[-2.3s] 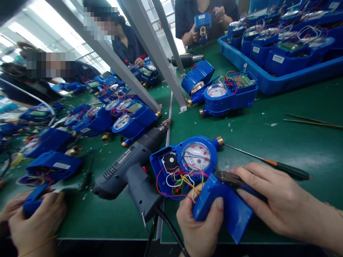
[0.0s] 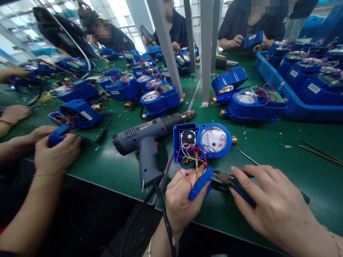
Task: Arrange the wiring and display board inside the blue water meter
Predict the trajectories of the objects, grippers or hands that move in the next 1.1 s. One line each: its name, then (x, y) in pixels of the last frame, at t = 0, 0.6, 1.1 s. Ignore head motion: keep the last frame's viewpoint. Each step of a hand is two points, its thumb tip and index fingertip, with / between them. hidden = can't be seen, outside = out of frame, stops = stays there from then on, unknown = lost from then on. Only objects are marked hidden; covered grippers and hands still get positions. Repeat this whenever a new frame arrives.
right hand: (236, 188)/(231, 170) (234, 196)/(228, 178) (233, 190)/(226, 176)

